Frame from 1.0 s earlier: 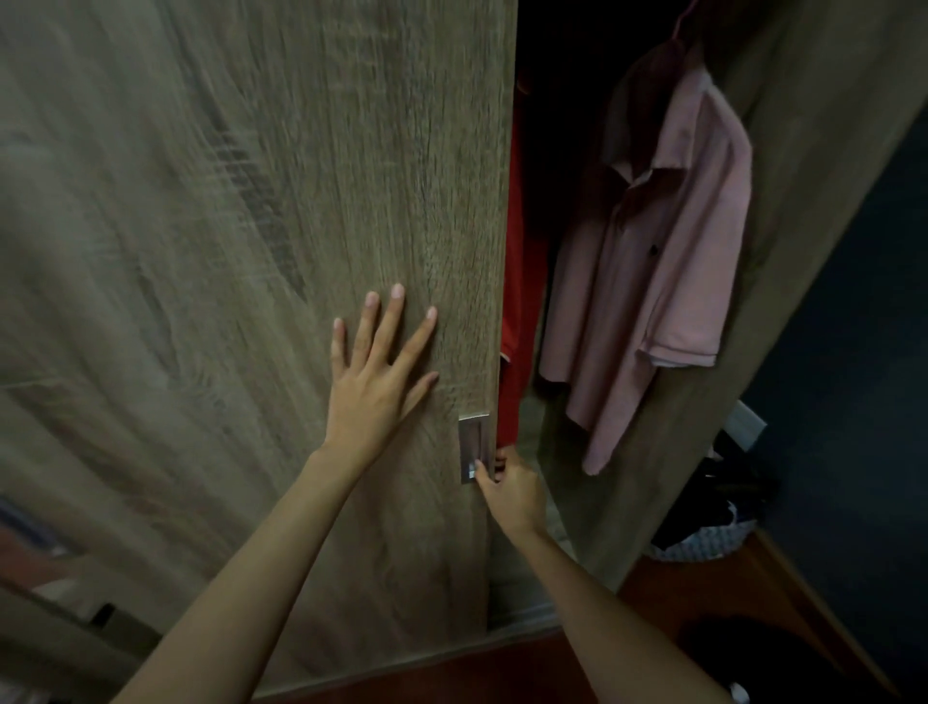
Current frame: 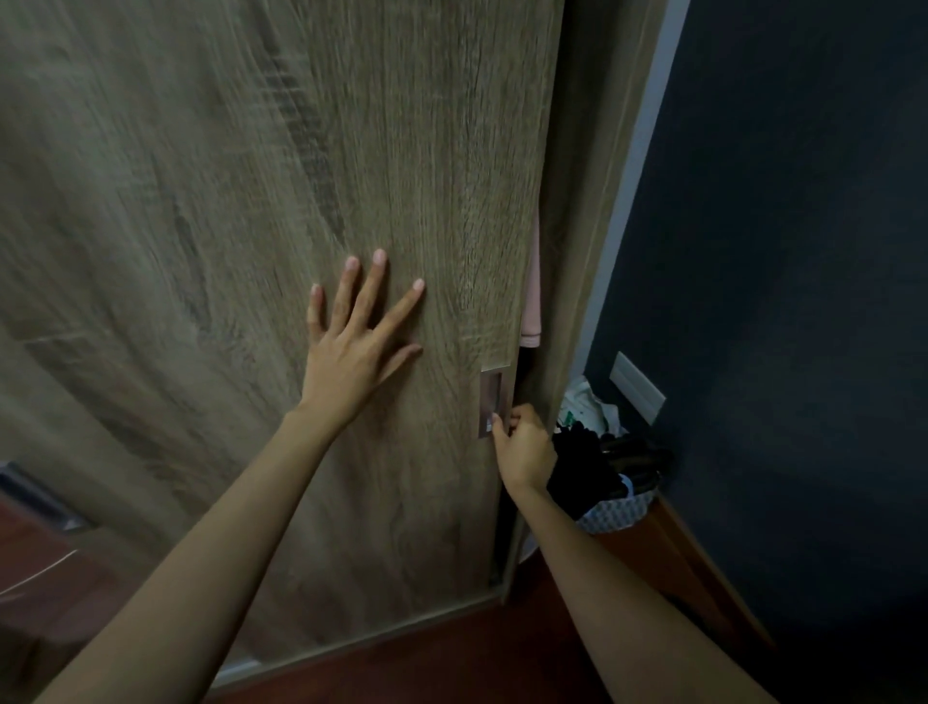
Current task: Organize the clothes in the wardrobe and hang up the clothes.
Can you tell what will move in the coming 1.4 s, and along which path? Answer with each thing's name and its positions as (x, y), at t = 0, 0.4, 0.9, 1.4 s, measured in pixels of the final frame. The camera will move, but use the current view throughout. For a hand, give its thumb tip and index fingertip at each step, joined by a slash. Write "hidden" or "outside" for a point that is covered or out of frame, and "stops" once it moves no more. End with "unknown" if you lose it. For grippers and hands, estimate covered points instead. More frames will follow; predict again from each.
wooden sliding wardrobe door: (297, 298) (326, 296) (347, 297) (349, 301)
left hand: (414, 338)/(408, 280) (437, 332)/(436, 274) (455, 330)/(458, 274) (450, 332)/(460, 278)
right hand: (495, 416)/(508, 422) (513, 409)/(530, 420) (527, 408)/(538, 426) (528, 406)/(538, 426)

